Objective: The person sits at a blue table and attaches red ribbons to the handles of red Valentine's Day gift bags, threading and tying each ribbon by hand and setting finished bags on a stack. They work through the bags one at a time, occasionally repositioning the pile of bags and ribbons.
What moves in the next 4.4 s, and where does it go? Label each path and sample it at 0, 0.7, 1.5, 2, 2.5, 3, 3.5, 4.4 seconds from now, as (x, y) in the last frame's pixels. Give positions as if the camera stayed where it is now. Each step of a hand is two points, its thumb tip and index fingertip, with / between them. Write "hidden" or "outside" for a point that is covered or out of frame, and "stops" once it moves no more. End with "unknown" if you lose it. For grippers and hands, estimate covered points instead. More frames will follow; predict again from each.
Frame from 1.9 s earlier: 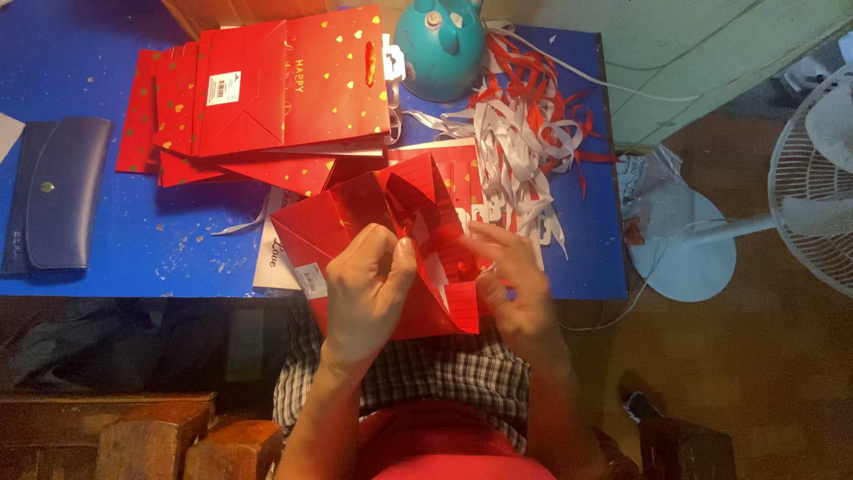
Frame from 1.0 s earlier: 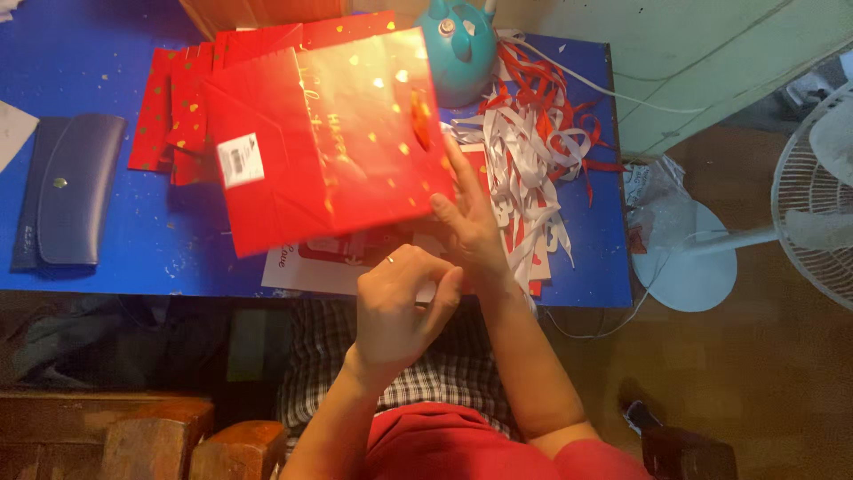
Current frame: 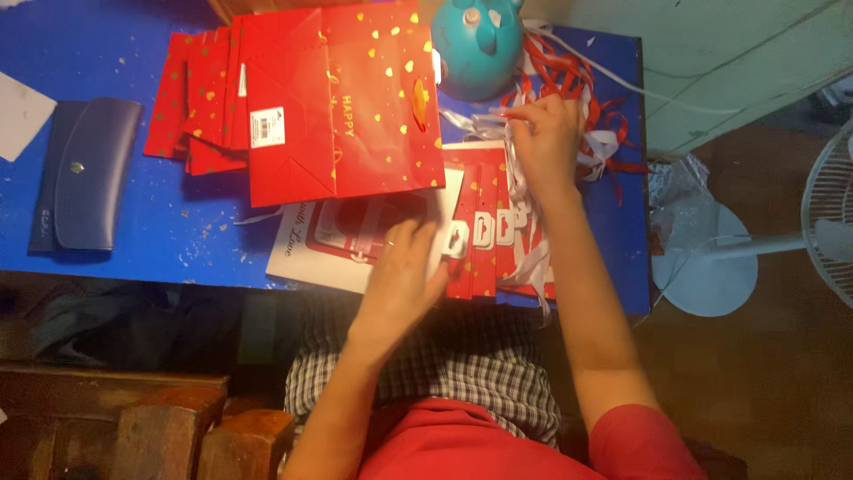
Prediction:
white 'Packed with Love' gift bag: (363, 237) (373, 239) (381, 240) (381, 238) (383, 237) (382, 237) (387, 235) (390, 239)
red ribbon: (522, 117) (551, 212) (541, 231) (424, 236) (419, 235) (405, 243) (450, 280) (437, 262)
left hand: (449, 261)/(432, 220) (436, 249)/(442, 239) (439, 253)/(444, 250) (440, 244)/(435, 221) (434, 243)/(429, 219) (413, 238)/(418, 242) (443, 332)/(446, 323) (428, 269)/(445, 257)
right hand: (510, 119)/(506, 109) (464, 244)/(460, 235) (460, 254)/(463, 249) (463, 256)/(457, 255) (468, 252)/(477, 245) (466, 249)/(478, 250) (467, 237)/(477, 235) (467, 242)/(480, 244)

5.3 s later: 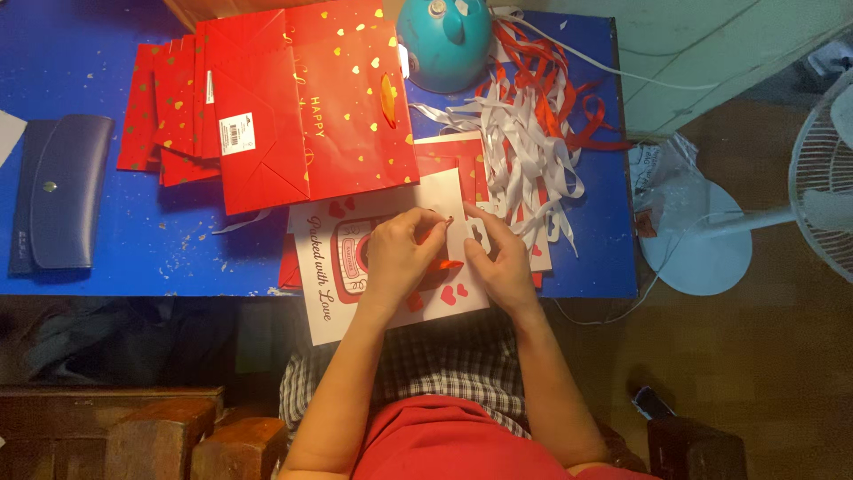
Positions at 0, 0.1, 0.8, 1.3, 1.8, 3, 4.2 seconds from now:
white 'Packed with Love' gift bag: (386, 256) (388, 257) (383, 261) (382, 263) (382, 263) (384, 262) (384, 286)
red ribbon: (440, 267) (441, 266) (435, 269) (432, 270) (435, 259) (444, 246) (433, 316)
left hand: (443, 224)/(439, 220) (442, 225)/(440, 222) (437, 223)/(432, 225) (445, 221)/(427, 231) (442, 218)/(429, 228) (443, 219)/(431, 226) (437, 253)/(424, 260)
right hand: (467, 244)/(465, 206) (468, 245)/(460, 207) (480, 237)/(450, 218) (447, 225)/(447, 216) (480, 205)/(482, 195) (459, 230)/(456, 215) (442, 267)/(446, 268)

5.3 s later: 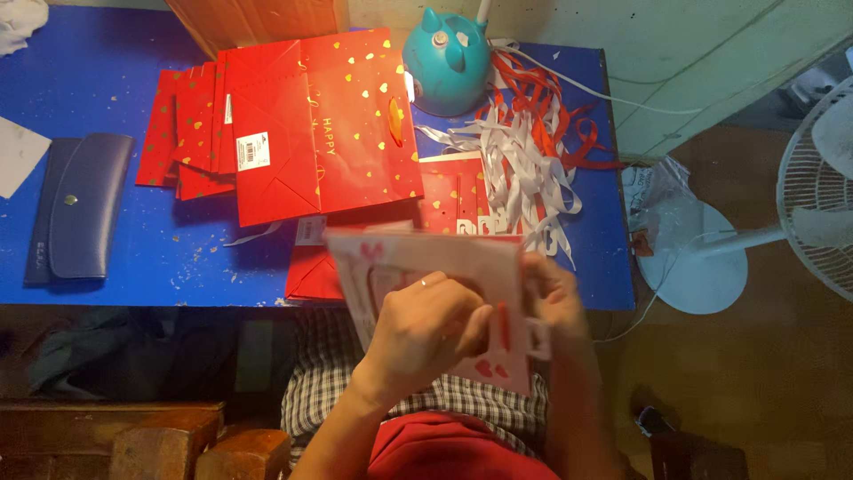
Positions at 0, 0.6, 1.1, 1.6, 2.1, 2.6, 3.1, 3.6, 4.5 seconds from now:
white 'Packed with Love' gift bag: (429, 307) (397, 269) (390, 269) stops
white ribbon: hidden hidden hidden hidden (501, 181) (488, 202) (478, 222) (471, 239) (464, 245)
left hand: (487, 312)/(473, 314) (485, 304)/(472, 306) (493, 298)/(464, 229) (462, 272)/(453, 233) (460, 271)/(452, 235) (462, 271)/(458, 233) (441, 255)/(455, 238) (460, 260)/(457, 249) (448, 249)/(446, 243)
right hand: (534, 292)/(512, 263) (492, 292)/(471, 289) (485, 259)/(485, 220) (489, 225)/(491, 193) (499, 210)/(498, 192) (489, 238)/(481, 216) (476, 247)/(477, 220) (467, 267)/(475, 211) (469, 289)/(464, 256)

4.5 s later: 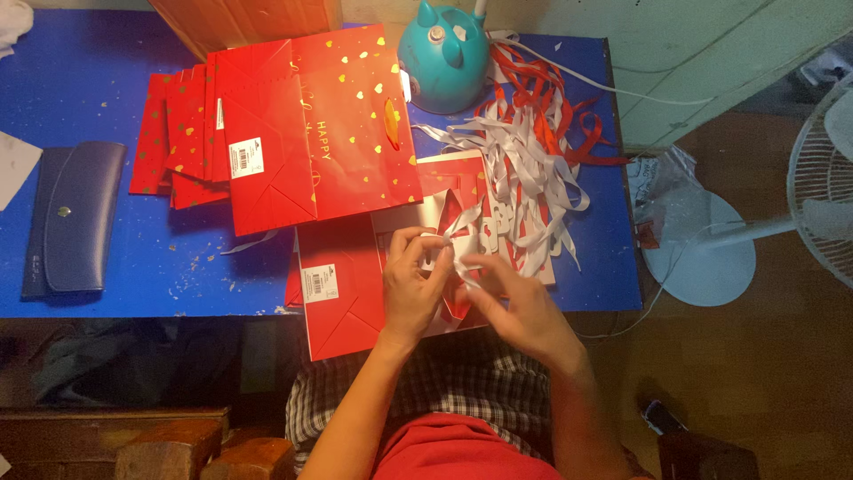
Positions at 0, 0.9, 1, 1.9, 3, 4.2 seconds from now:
white ribbon: (465, 247) (495, 240) (496, 247) (450, 253) (456, 271) (453, 275)
left hand: (449, 251)/(447, 244) (465, 260)/(464, 254) (465, 260)/(464, 255) (442, 263)/(443, 266) (451, 275)/(447, 265) (441, 272)/(441, 269)
right hand: (471, 292)/(466, 258) (549, 212)/(539, 212) (569, 214)/(556, 213) (451, 260)/(451, 254) (456, 290)/(453, 285) (449, 277)/(454, 281)

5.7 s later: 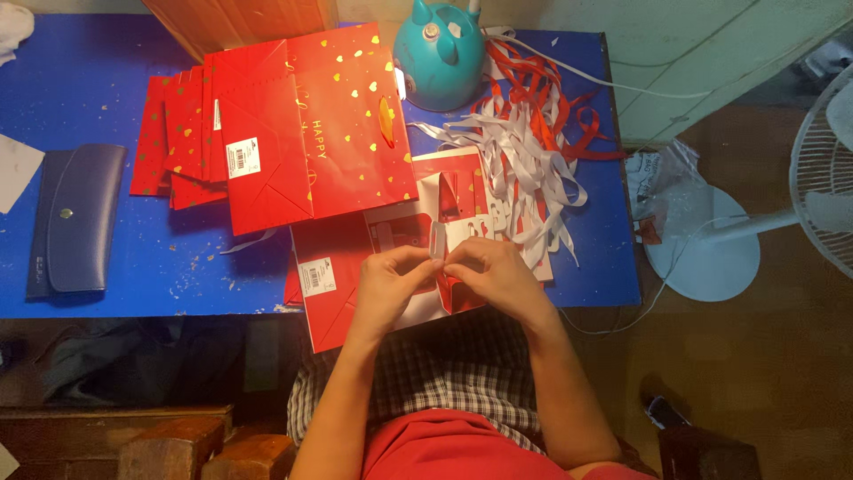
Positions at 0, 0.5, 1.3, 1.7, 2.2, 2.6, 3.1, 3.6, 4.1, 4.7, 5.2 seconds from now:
white ribbon: (444, 271) (450, 269) (444, 260) (434, 260) (440, 260) (421, 246) (401, 241) (400, 288) (378, 312) (423, 271) (430, 266)
left hand: (435, 262)/(439, 257) (444, 266)/(443, 265) (437, 256)/(436, 257) (442, 268)/(438, 258) (439, 270)/(436, 261) (423, 247)/(424, 242) (402, 239)/(406, 239) (400, 295)/(389, 289) (346, 341)/(342, 331) (417, 247)/(423, 237) (436, 231)/(436, 234)
right hand: (451, 269)/(449, 266) (458, 267)/(454, 264) (460, 266)/(454, 261) (459, 266)/(459, 266) (456, 269)/(454, 271) (456, 271)/(455, 271) (456, 265)/(457, 272) (457, 248)/(455, 258) (456, 249)/(454, 256) (457, 247)/(457, 229) (454, 253)/(456, 216)

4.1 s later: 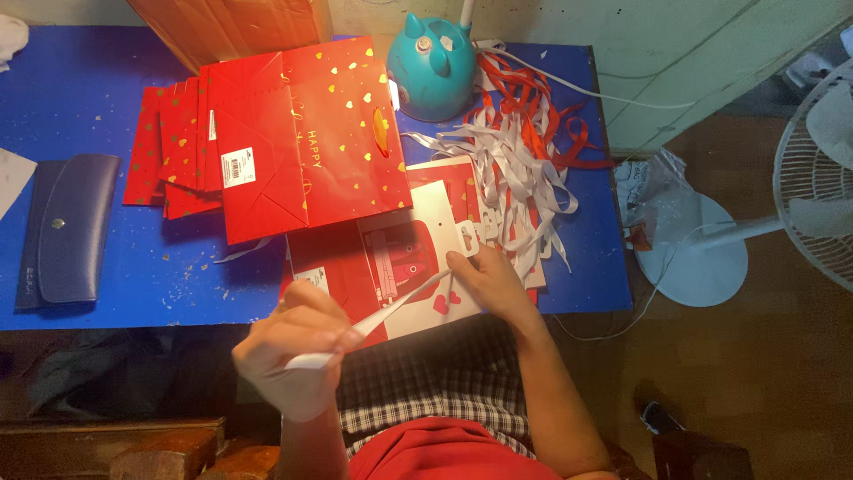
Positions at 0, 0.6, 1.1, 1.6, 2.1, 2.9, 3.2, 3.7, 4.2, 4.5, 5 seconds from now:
white ribbon: (373, 320) (417, 279) (424, 274) (422, 278) stops
left hand: (341, 350)/(337, 340) (411, 255)/(417, 245) (430, 239)/(430, 242) (427, 244)/(424, 254) (421, 233)/(425, 246) (417, 237)/(425, 255) (421, 230)/(427, 250) (434, 236)/(426, 230) (425, 224)/(410, 259) (422, 224)/(409, 263) (419, 226)/(410, 253)
right hand: (450, 257)/(448, 263) (451, 255)/(451, 236) (448, 261)/(450, 224) (447, 263)/(446, 227) (449, 271)/(438, 227) (449, 268)/(441, 223) (447, 268)/(437, 225) (438, 279)/(431, 238) (448, 236)/(445, 221) (436, 242)/(431, 226) (428, 243)/(427, 234)

